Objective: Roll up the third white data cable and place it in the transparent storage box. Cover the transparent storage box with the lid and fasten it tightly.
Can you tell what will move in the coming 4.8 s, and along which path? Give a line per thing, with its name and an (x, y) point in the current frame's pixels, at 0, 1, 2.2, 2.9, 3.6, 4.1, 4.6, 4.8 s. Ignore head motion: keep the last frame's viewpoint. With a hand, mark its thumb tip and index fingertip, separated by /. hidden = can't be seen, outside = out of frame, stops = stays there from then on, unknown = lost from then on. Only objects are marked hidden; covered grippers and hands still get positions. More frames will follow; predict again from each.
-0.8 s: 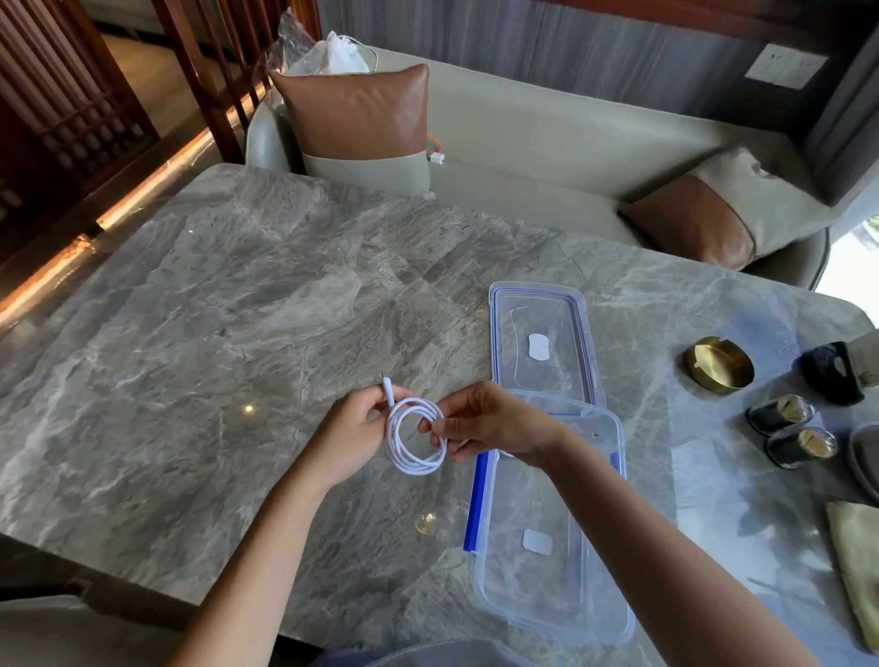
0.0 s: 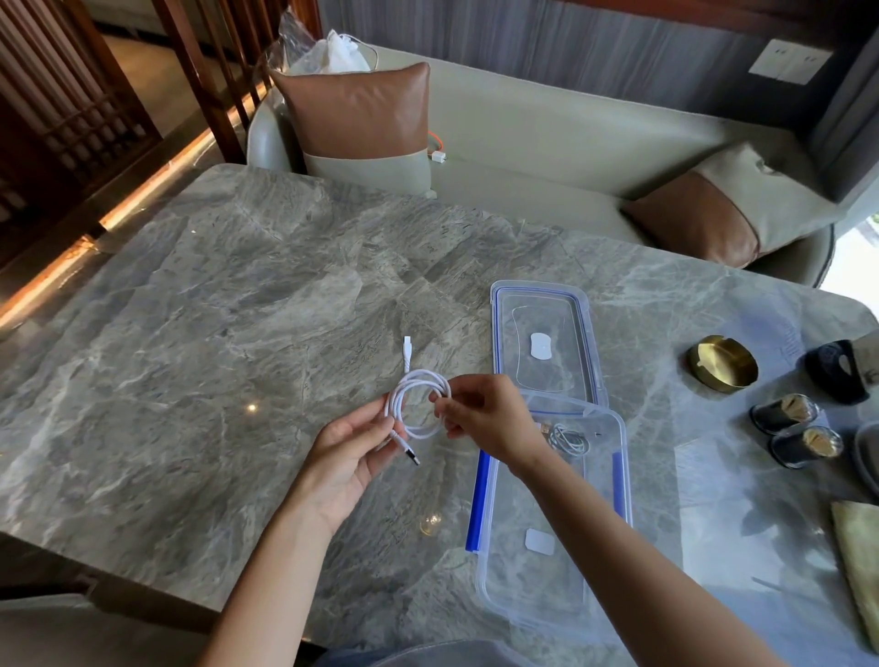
coiled white data cable: (419, 403) (416, 414) (434, 408) (442, 408) (557, 473) (512, 504) (510, 511) (510, 511)
left hand: (391, 420)/(401, 395) (408, 396)/(398, 374) (430, 411)/(433, 396) (434, 426)/(441, 432) (557, 493)/(560, 497) (539, 525)/(539, 533) (530, 479)/(550, 519) (504, 368)/(514, 378)
right hand: (437, 397)/(438, 410) (416, 442)/(414, 440) (431, 410)/(430, 413) (452, 403)/(445, 407) (575, 469)/(569, 472) (546, 496)/(542, 489) (558, 447)/(553, 443) (608, 355)/(598, 358)

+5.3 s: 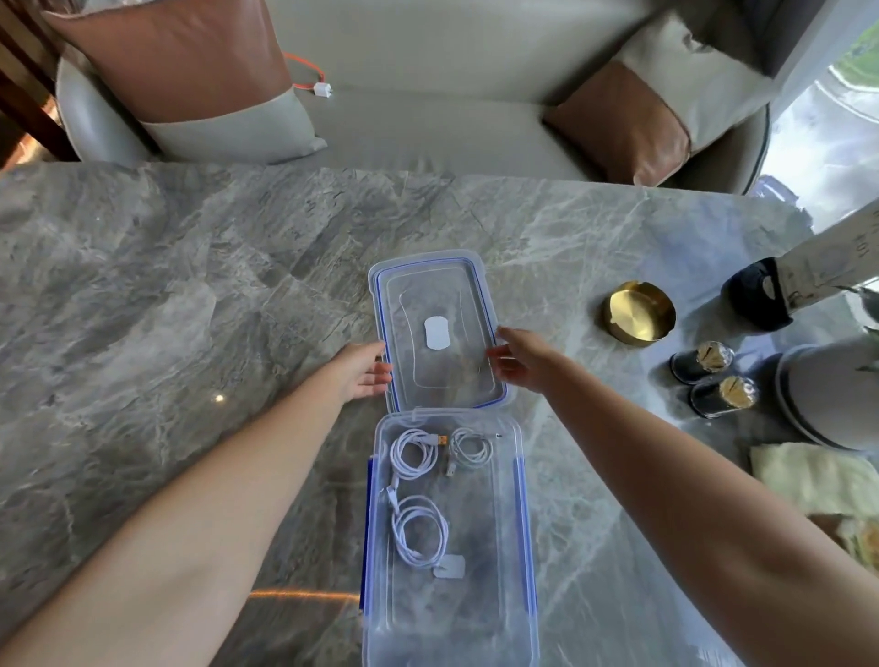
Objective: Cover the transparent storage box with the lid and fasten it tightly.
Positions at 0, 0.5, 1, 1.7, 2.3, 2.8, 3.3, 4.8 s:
transparent lid with blue seal: (438, 333) (448, 369) (450, 508) (460, 543) (460, 543) (460, 545) (458, 545) (421, 469)
transparent storage box with blue latches: (449, 540) (449, 540) (449, 540) (461, 567) (461, 564) (460, 565) (458, 564) (422, 486)
left hand: (386, 342)/(388, 353) (351, 334)/(363, 353) (375, 480)/(366, 469) (389, 516)/(380, 516) (389, 523)/(391, 514) (397, 534)/(394, 515) (402, 537)/(390, 519) (420, 545)/(423, 545)
right hand: (497, 330)/(491, 340) (515, 312)/(518, 330) (506, 477)/(523, 464) (517, 509)/(526, 515) (511, 524)/(528, 527) (520, 529)/(529, 480) (514, 534)/(516, 530) (426, 413)/(384, 379)

